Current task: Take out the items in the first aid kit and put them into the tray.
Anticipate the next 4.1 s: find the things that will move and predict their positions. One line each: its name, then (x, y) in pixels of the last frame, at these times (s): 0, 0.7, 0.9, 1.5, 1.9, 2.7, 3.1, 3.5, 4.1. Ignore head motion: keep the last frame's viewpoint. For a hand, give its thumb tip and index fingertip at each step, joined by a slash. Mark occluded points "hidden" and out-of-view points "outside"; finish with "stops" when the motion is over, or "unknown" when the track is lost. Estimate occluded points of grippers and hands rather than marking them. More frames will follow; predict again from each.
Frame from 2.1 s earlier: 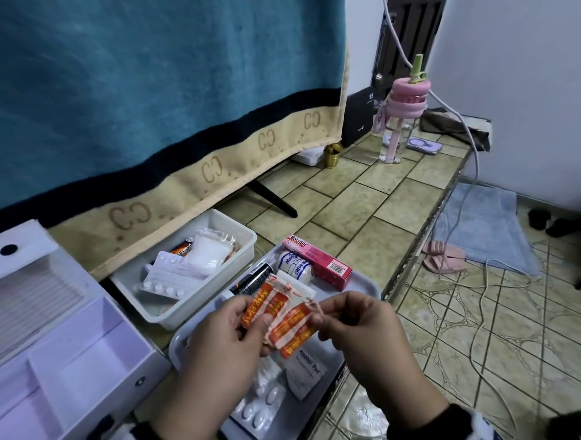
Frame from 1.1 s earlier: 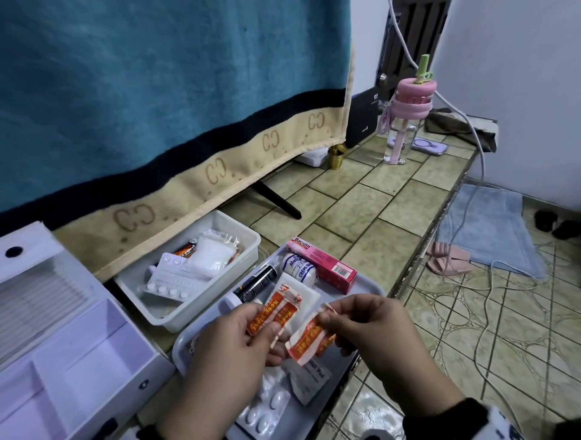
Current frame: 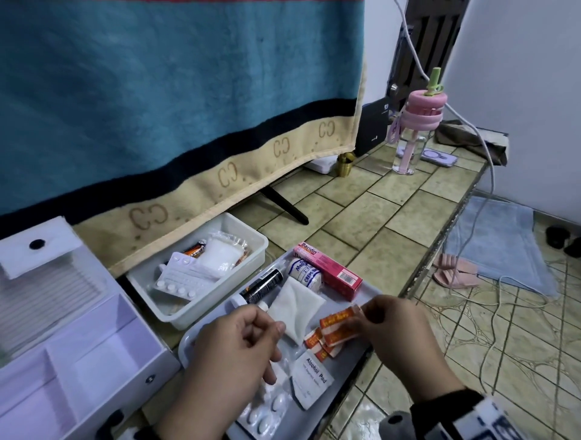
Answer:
orange plaster strip: (341, 327) hidden hidden hidden hidden (336, 344) (336, 344) (336, 344) hidden
orange plaster strip: hidden outside outside outside outside (267, 311) (324, 312) (331, 323) hidden
orange plaster strip: hidden outside outside outside outside (330, 328) (331, 336) (331, 336) hidden
white first aid kit box: (73, 358) (73, 358) (52, 394) (29, 404) (28, 391) stops
left hand: (281, 324)/(277, 337) outside outside outside outside (259, 307)/(249, 318) (308, 317)/(300, 320) (291, 310)/(281, 313) (17, 405)/outside
right hand: (349, 313)/(359, 320) outside outside outside outside (346, 321)/(357, 327) (342, 315)/(336, 312) (344, 314)/(345, 310) (136, 362)/(117, 329)

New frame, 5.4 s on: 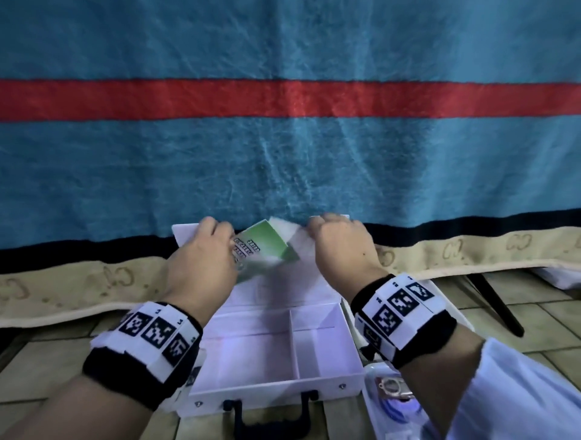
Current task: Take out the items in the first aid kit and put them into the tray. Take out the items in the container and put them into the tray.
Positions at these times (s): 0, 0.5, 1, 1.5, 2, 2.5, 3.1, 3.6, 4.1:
green first aid guide: (257, 249) (353, 249) (439, 350) (470, 373) (542, 357) outside (577, 390) stops
white printed paper sheet: (298, 240) (580, 242) outside (578, 394) outside stops
white gauze packet: (414, 314) (414, 314) (414, 314) (414, 314) (414, 314) (414, 314) (414, 314) (410, 320) (470, 319)
left hand: (230, 247)/(232, 243) (332, 247)/(328, 255) (425, 350)/(433, 356) (457, 389)/(466, 387) (501, 373)/(532, 377) (456, 370)/(468, 368) (354, 365)/(335, 386) (362, 372)/(334, 376) (364, 372)/(333, 375)
right hand: (323, 232)/(309, 228) outside outside (579, 382)/outside (576, 358)/(555, 347) outside (471, 330)/(456, 310) (428, 319)/(412, 301) (477, 323)/(478, 315)

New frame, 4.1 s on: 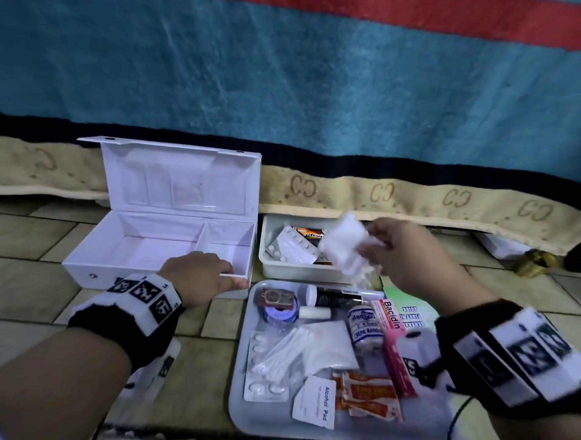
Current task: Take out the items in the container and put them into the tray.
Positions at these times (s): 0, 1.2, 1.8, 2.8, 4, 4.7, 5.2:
white gauze packet: (347, 244) (319, 337) stops
white pill blister packs: (292, 247) (292, 247) (296, 241) (260, 433) (264, 371) stops
right hand: (354, 250)/(357, 242) (321, 274)/(314, 270) (306, 243)/(312, 243) (279, 420)/(273, 421) (264, 427)/(271, 406) (323, 279)/(324, 286) (324, 253)/(321, 241)

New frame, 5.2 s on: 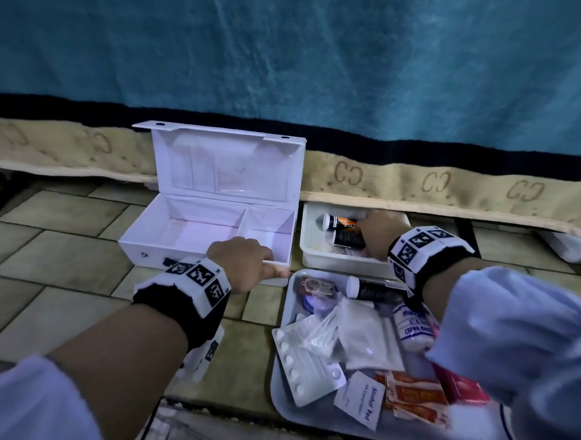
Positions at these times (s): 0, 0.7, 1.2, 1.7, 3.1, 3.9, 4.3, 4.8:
black tube with white cap: (350, 239) (442, 281) (447, 298) stops
orange and black tube: (341, 223) (341, 223) (341, 223) (351, 230) (475, 335) stops
small white gauze roll: (387, 240) (387, 240) (387, 240) (387, 240) (387, 240) (418, 246) (394, 332) (393, 326)
right hand: (366, 245)/(363, 232) (451, 289)/(439, 276) (435, 248)/(439, 256) (360, 241)/(359, 226) (445, 261)/(444, 261) (398, 257)/(397, 258) (390, 348)/(371, 328) (362, 245)/(363, 228)

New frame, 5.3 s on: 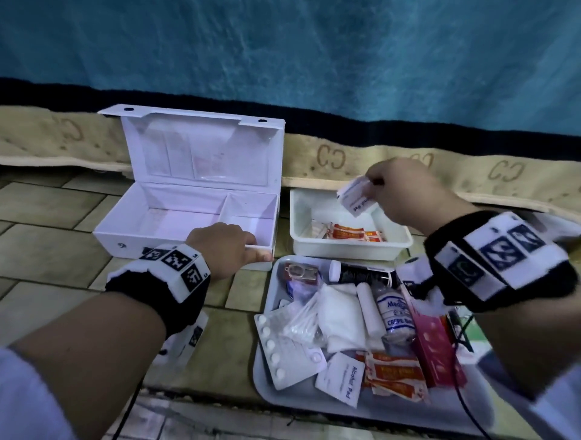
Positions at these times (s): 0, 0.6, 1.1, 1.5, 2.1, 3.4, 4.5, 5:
white alcohol pad sachet: (357, 196) (357, 379) (347, 376) stops
orange plaster strip: (348, 232) (348, 232) (348, 232) (348, 232) (337, 222) (422, 357) (400, 384) (400, 384)
right hand: (366, 188)/(370, 197) (359, 351)/(355, 347) (354, 330)/(348, 326) (346, 230)/(347, 208) (347, 230)/(358, 227) (427, 352)/(428, 359) (349, 235)/(349, 220) (347, 236)/(347, 226)

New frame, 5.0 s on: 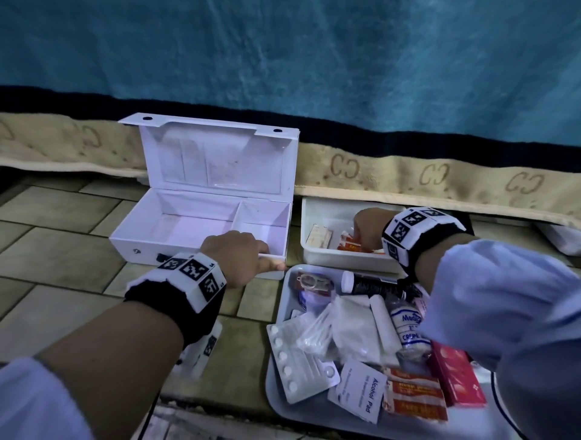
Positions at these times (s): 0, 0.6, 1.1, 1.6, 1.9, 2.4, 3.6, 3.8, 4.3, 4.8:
orange plaster strip: (350, 242) (388, 206) (403, 380) (408, 379) (408, 379) (408, 379) hidden hidden hidden hidden
orange plaster strip: hidden (358, 247) (358, 247) (358, 247) (358, 247) (358, 235) (404, 374) (398, 376) (409, 378) (409, 378)
right hand: (359, 246)/(359, 235) (394, 211)/(388, 208) (442, 414)/(427, 389) (414, 259)/(416, 259) (371, 243)/(368, 232) (361, 238)/(362, 242) (416, 360)/(416, 361) (414, 396)/(404, 387) (422, 267)/(423, 276) (382, 240)/(378, 241)

